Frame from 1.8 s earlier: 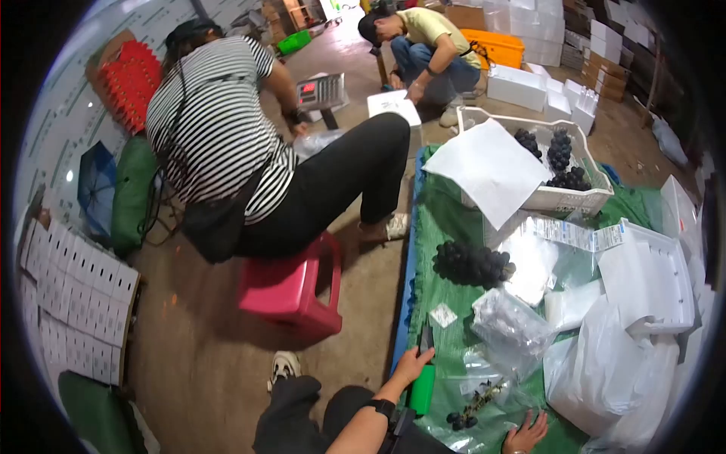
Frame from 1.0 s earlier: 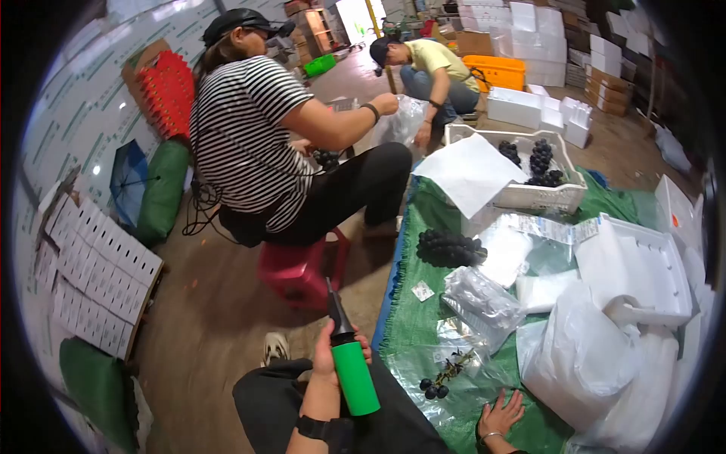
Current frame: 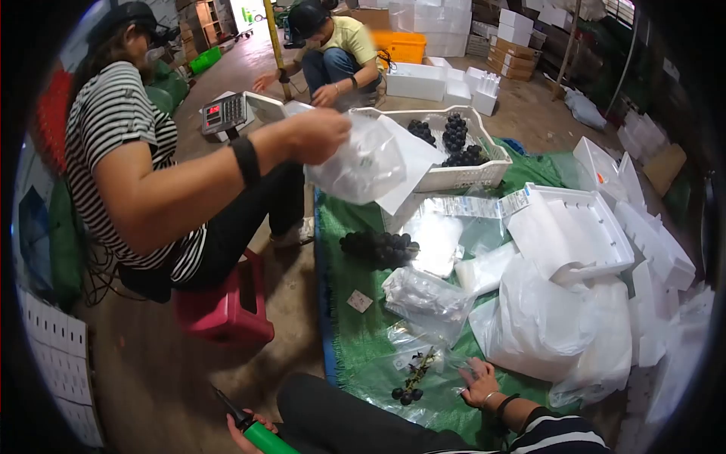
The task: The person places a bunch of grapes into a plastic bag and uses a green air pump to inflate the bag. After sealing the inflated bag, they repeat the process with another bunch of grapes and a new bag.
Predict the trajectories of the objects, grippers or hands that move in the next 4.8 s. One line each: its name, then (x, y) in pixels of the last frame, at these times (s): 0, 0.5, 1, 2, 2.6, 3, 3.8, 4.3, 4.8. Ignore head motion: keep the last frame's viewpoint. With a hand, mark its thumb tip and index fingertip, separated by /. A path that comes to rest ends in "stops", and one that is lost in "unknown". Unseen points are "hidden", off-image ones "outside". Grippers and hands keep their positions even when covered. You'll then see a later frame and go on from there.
green air pump with black nozzle: (260, 435) outside outside outside outside outside outside stops
left hand: (225, 415)/(247, 413) (247, 453)/(266, 444) outside outside outside outside outside outside outside
right hand: (463, 389)/(463, 370) (463, 392)/(462, 373) (468, 391)/(466, 372) (470, 384)/(463, 366) (497, 381)/(503, 374) (380, 435)/(385, 424) outside outside outside

